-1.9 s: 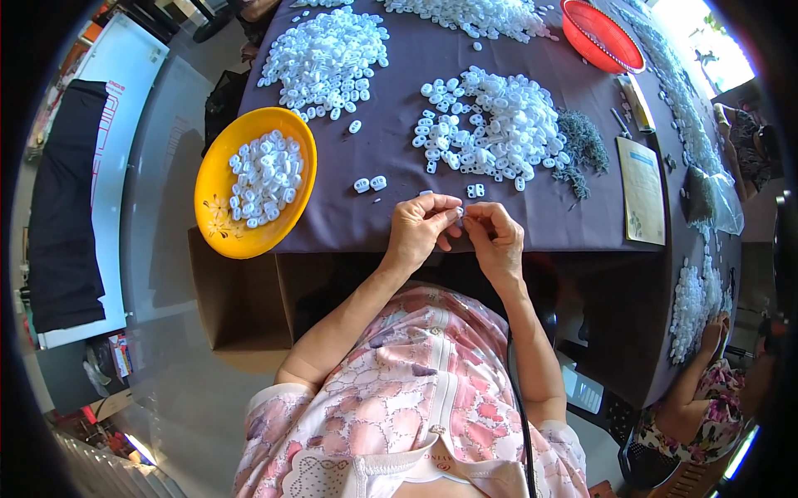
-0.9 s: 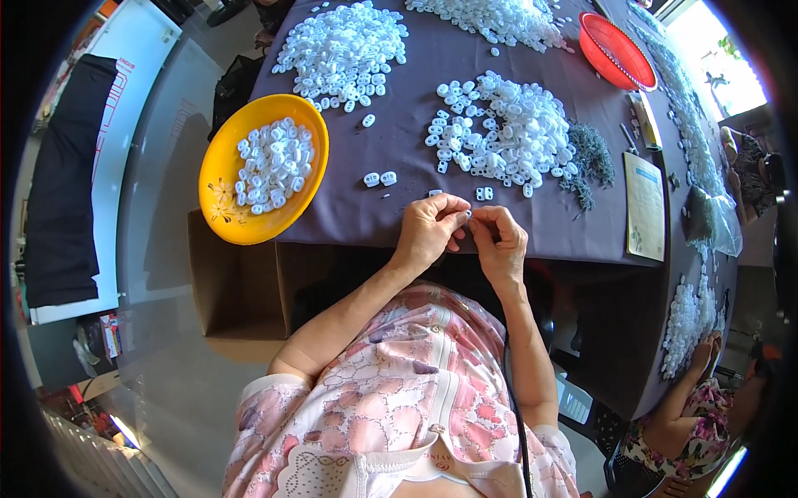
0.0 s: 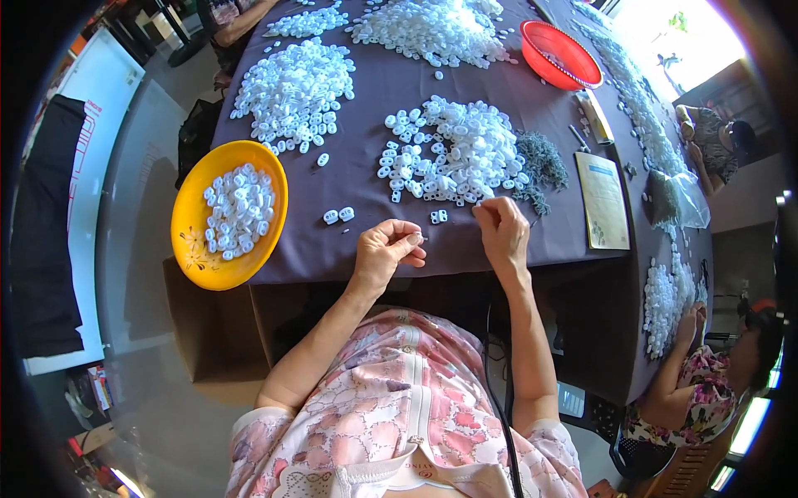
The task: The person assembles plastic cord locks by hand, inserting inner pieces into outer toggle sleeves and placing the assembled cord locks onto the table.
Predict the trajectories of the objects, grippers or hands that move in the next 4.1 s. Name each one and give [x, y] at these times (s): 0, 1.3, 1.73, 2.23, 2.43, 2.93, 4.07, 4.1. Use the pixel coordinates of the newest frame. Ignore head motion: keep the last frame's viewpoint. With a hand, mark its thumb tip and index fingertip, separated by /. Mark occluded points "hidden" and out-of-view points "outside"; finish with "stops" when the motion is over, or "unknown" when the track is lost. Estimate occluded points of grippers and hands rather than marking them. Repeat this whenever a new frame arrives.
white plastic cord lock inner piece: [419, 239] [433, 231] [435, 232] [437, 235] [434, 231] [434, 231] hidden hidden
white plastic cord lock outer sleeve: [480, 204] [455, 228] [447, 228] [441, 229] [437, 226] [437, 225] hidden hidden
small metal spring: [425, 239] [439, 231] hidden hidden hidden hidden hidden hidden
left hand: [417, 232]/[419, 232] [432, 225]/[434, 225] [431, 227]/[434, 225] [435, 229]/[436, 228] [432, 226]/[435, 224] [430, 224]/[432, 222] [437, 245]/[439, 238] [438, 246]/[441, 238]
right hand: [478, 209]/[487, 207] [454, 230]/[451, 223] [447, 233]/[445, 219] [443, 234]/[439, 221] [440, 231]/[436, 215] [440, 234]/[436, 216] [451, 247]/[446, 239] [451, 247]/[447, 238]

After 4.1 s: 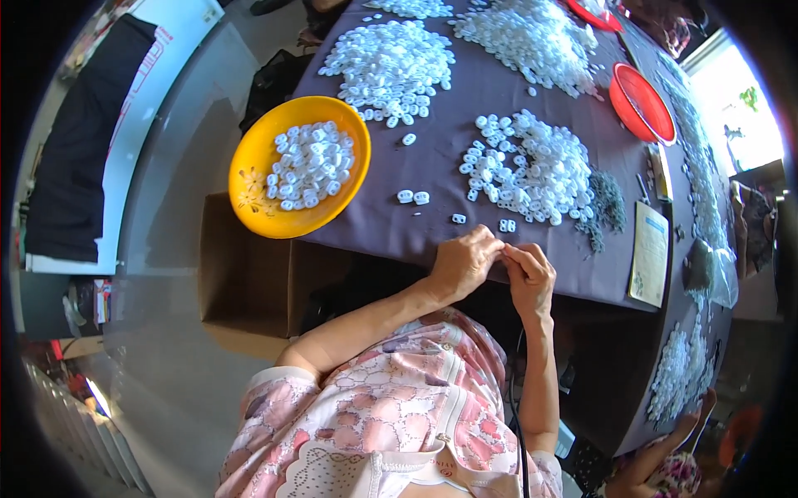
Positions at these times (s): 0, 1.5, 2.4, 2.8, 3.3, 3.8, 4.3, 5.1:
left hand: [496, 252]/[501, 245] [489, 259]/[491, 258] [494, 251]/[493, 247] [488, 252]/[494, 244] [483, 257]/[485, 258] [484, 261]/[493, 254] [496, 251]/[492, 250] [490, 247]/[487, 249]

